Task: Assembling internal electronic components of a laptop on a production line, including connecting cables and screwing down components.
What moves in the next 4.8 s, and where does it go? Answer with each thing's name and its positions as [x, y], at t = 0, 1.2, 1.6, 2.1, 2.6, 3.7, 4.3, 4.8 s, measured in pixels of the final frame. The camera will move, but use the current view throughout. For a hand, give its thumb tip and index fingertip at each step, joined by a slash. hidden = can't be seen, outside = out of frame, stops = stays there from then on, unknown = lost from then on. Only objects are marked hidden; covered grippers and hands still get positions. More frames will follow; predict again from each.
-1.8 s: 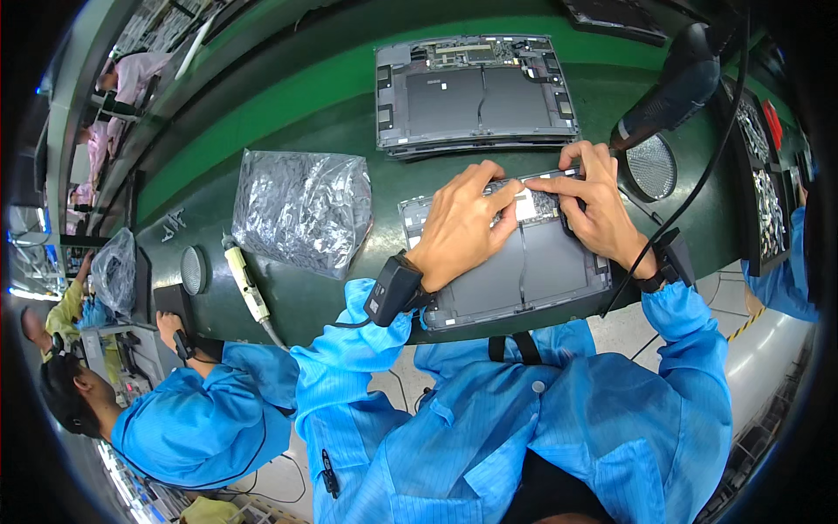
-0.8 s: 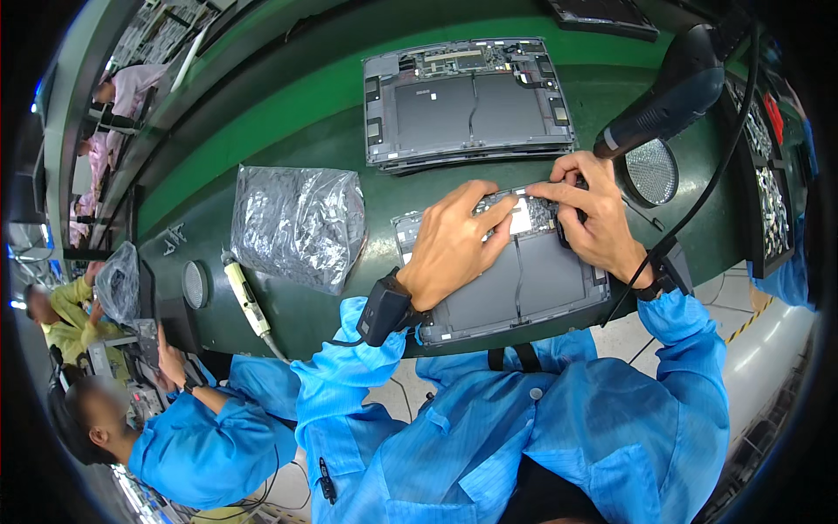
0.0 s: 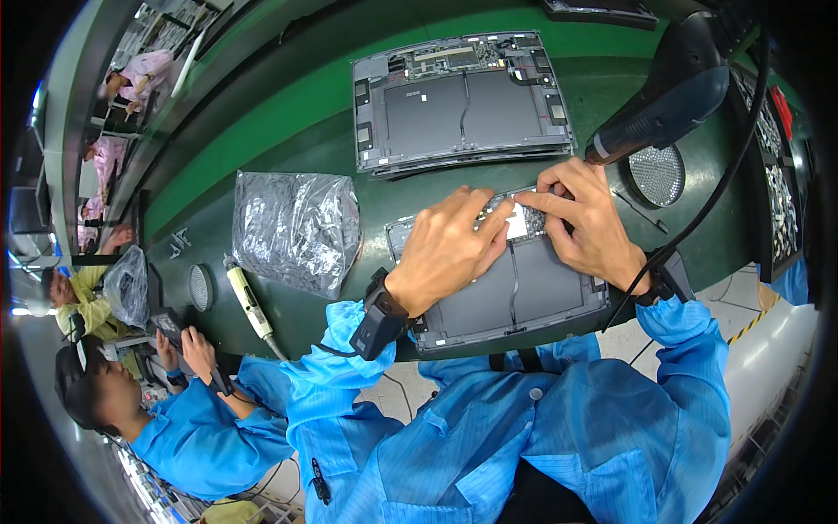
black tweezers: [642, 214] [642, 214] [642, 214] [642, 214] [642, 214] [661, 221] [629, 221] [621, 215]
left hand: [498, 225]/[509, 205] [497, 225]/[505, 205] [495, 223]/[502, 204] [496, 223]/[504, 204] [502, 226]/[509, 207] [498, 209]/[498, 190] [486, 225]/[489, 203] [502, 224]/[513, 202]
right hand: [555, 217]/[525, 200] [547, 223]/[521, 203] [562, 217]/[537, 196] [561, 220]/[531, 198] [562, 216]/[545, 202] [661, 230]/[665, 213] [643, 228]/[646, 214] [613, 216]/[615, 207]

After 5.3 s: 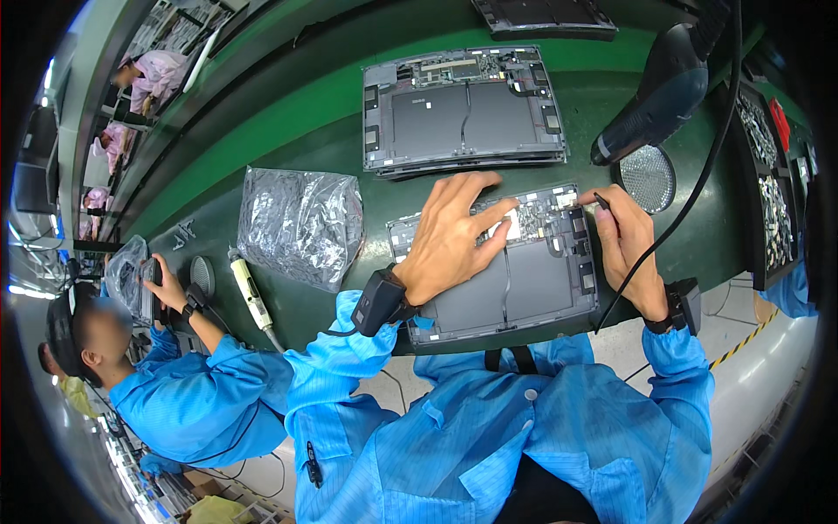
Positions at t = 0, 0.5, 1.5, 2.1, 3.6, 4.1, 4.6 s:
black tweezers: [597, 202] [601, 215] [551, 187] [548, 204] [526, 231] [548, 222] [554, 218]
left hand: [501, 227]/[515, 203] [501, 223]/[513, 201] [490, 234]/[502, 212] [491, 235]/[502, 213] [496, 235]/[504, 212] [490, 236]/[511, 208] [494, 237]/[517, 203]
right hand: [601, 207]/[589, 197] [603, 217]/[590, 205] [538, 202]/[542, 193] [534, 213]/[548, 211] [530, 234]/[541, 231] [545, 225]/[552, 221] [549, 222]/[558, 220]

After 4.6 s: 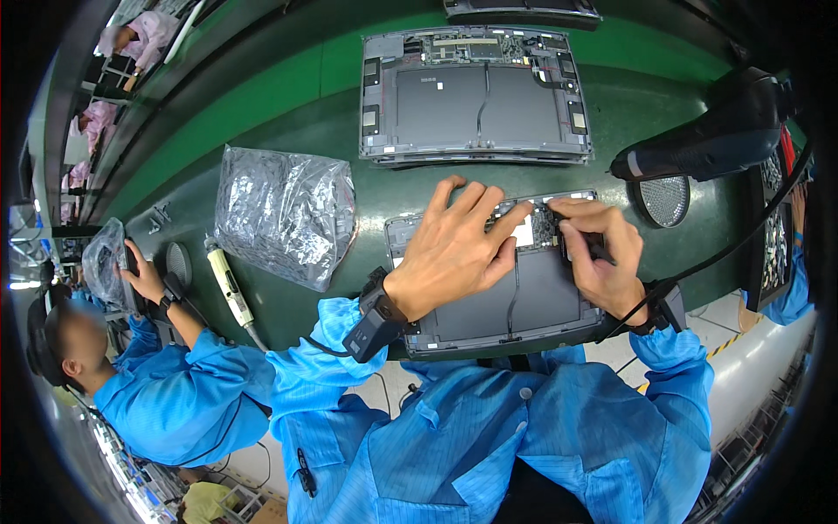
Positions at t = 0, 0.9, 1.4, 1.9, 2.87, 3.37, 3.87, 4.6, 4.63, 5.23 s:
black tweezers: [587, 238] [681, 305] [681, 305] [681, 305] [668, 273] [621, 238] [566, 210] [561, 202] [565, 199] [572, 202]
left hand: [501, 238]/[531, 204] [391, 260]/[391, 248] [495, 228]/[518, 206] [497, 225]/[522, 199] [483, 221]/[514, 201] [490, 226]/[521, 202] [496, 228]/[525, 201] stops
right hand: [563, 228]/[574, 228] [601, 246]/[605, 227] [548, 208]/[548, 200] [546, 207]/[543, 199] [662, 277]/[669, 267] [594, 221]/[595, 211] [562, 198]/[560, 193] stops

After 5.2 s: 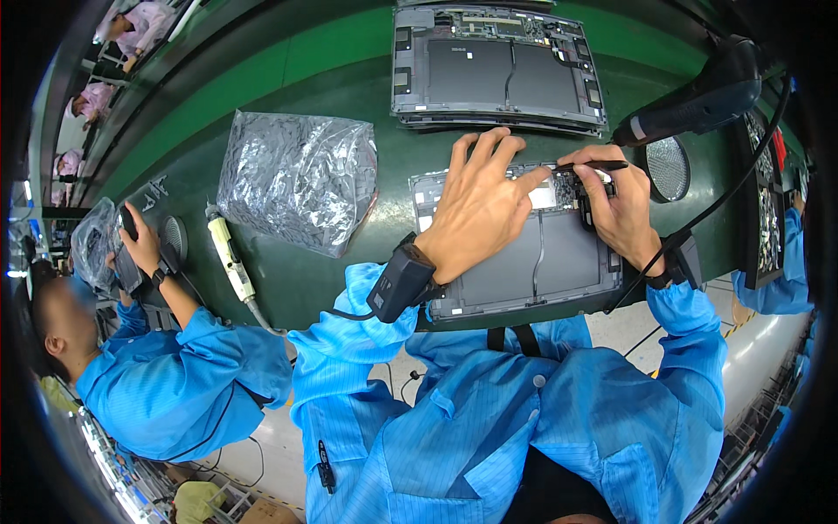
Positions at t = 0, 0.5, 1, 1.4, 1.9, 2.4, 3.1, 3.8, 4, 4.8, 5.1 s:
open gray laptop chassis: [519, 240] [519, 240] [519, 240] [519, 240] [519, 240] [516, 233] [261, 63] [240, 45] stops
stack of open gray laptop chassis: [471, 3] [471, 3] [471, 3] [471, 3] [471, 3] [471, 3] [471, 3] outside outside [494, 248] [503, 234]
black tweezers: [592, 165] [592, 164] [615, 158] [616, 183] [668, 214] [659, 216] [648, 218] stops
left hand: [520, 193]/[546, 169] [518, 193]/[544, 169] [515, 194]/[542, 174] [499, 195]/[528, 174] [501, 198]/[540, 172] [407, 241]/[393, 211] [180, 99]/[198, 97] outside/[360, 4] outside [399, 249]/[388, 218] [385, 200]/[386, 192]
right hand: [577, 166]/[577, 157] [580, 165]/[578, 157] [599, 159]/[596, 148] [611, 174]/[601, 164] [671, 211]/[663, 207] [603, 250]/[609, 209] [655, 57]/[647, 67] outside/[502, 2] outside [566, 313]/[593, 223] [573, 294]/[606, 219]

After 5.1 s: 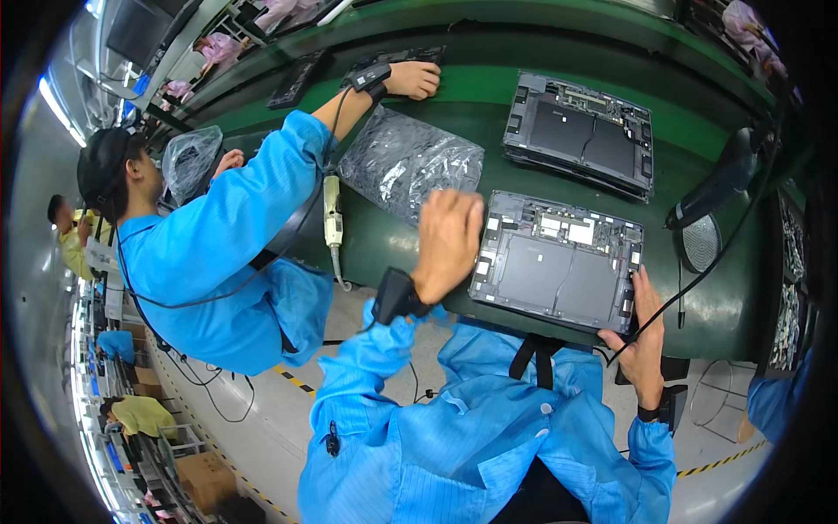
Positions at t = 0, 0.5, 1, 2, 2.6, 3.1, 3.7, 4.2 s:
small metal bracket: hidden hidden [442, 158] [617, 263] [617, 247] [613, 247] hidden hidden
black corded electric screwdriver: [717, 181] [717, 181] [717, 181] [717, 181] [717, 181] [717, 181] [736, 159] [774, 203]
left hand: [477, 206]/[478, 202] [467, 172]/[460, 171] [445, 162]/[442, 163] [608, 265]/[614, 256] [598, 263]/[604, 242] [590, 274]/[608, 244] [581, 273]/[606, 247] [572, 270]/[602, 245]
right hand: [600, 334]/[640, 272] [639, 275]/[643, 255] [625, 249]/[622, 239] [621, 278]/[628, 263] [623, 263]/[626, 251] [623, 260]/[622, 246] [700, 157]/[700, 127] [772, 195]/[769, 181]

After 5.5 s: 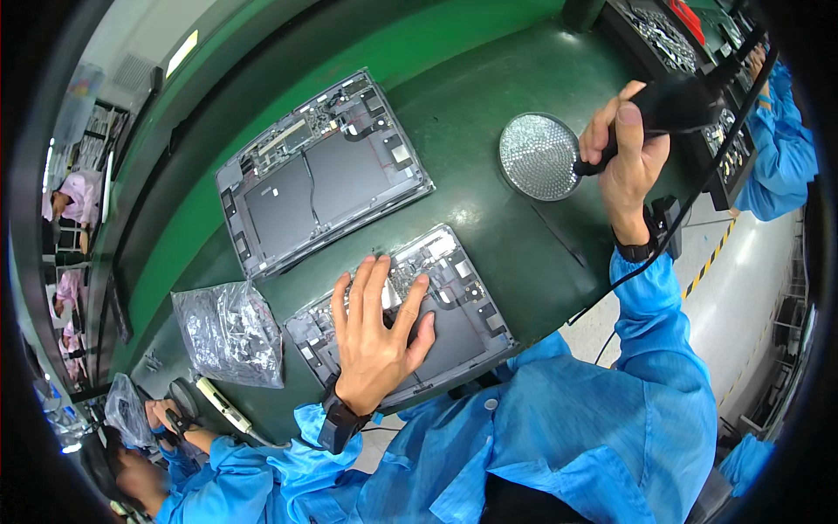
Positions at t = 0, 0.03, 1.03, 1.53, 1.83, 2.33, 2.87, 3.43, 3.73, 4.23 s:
black corded electric screwdriver: [648, 115] [647, 116] [405, 239] [401, 241] [386, 247] [408, 209] [636, 71] [622, 70] [642, 80] [457, 222]
left hand: [416, 316]/[422, 277] [417, 316]/[423, 276] [435, 306]/[431, 268] [437, 305]/[433, 267] [437, 305]/[432, 266] [432, 305]/[426, 272] [415, 313]/[423, 278] [418, 315]/[425, 280] [424, 308]/[425, 275] [446, 283]/[440, 255]
right hand: [620, 98]/[613, 115] [621, 99]/[614, 116] [385, 244]/[374, 203] [387, 242]/[374, 197] [369, 253]/[381, 234] [361, 250]/[370, 205] [595, 57]/[593, 62] [583, 58]/[583, 66] [639, 45]/[612, 41] [417, 233]/[402, 188]

